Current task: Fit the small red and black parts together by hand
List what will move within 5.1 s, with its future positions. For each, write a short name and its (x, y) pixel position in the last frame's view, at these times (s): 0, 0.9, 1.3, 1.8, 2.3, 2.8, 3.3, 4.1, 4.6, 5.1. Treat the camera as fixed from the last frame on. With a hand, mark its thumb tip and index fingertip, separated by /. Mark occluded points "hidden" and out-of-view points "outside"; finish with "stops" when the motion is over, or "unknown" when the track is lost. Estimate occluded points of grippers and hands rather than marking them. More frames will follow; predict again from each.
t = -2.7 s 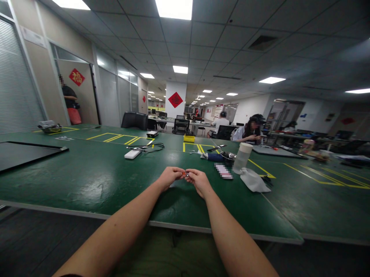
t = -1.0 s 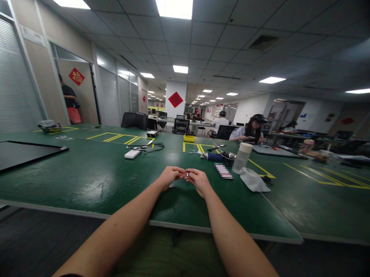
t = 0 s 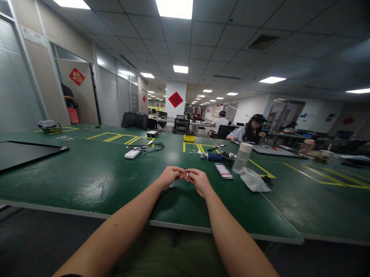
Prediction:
small black and silver part: (188, 175) (188, 175) (187, 175) (188, 175) (188, 175) (187, 175) (187, 173) (187, 174) (207, 176) (207, 176)
right hand: (189, 174)/(187, 171) (189, 174)/(187, 172) (189, 174)/(187, 172) (189, 174)/(186, 172) (188, 174)/(186, 172) (188, 174)/(186, 172) (189, 173)/(187, 170) (188, 174)/(187, 171) (202, 160)/(200, 163) (226, 167)/(224, 168)

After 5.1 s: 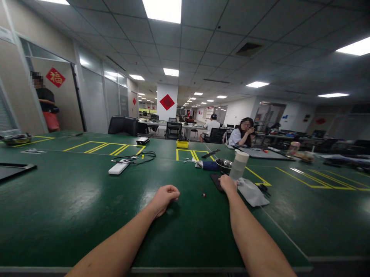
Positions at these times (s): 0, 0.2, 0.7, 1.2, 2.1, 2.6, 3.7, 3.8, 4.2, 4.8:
small black and silver part: (204, 195) (204, 195) (193, 193) (182, 192) (182, 194) (183, 197) stops
right hand: (222, 178)/(220, 178) (218, 175)/(216, 173) (190, 193)/(188, 194) (184, 195)/(183, 188) (183, 196)/(181, 191) stops

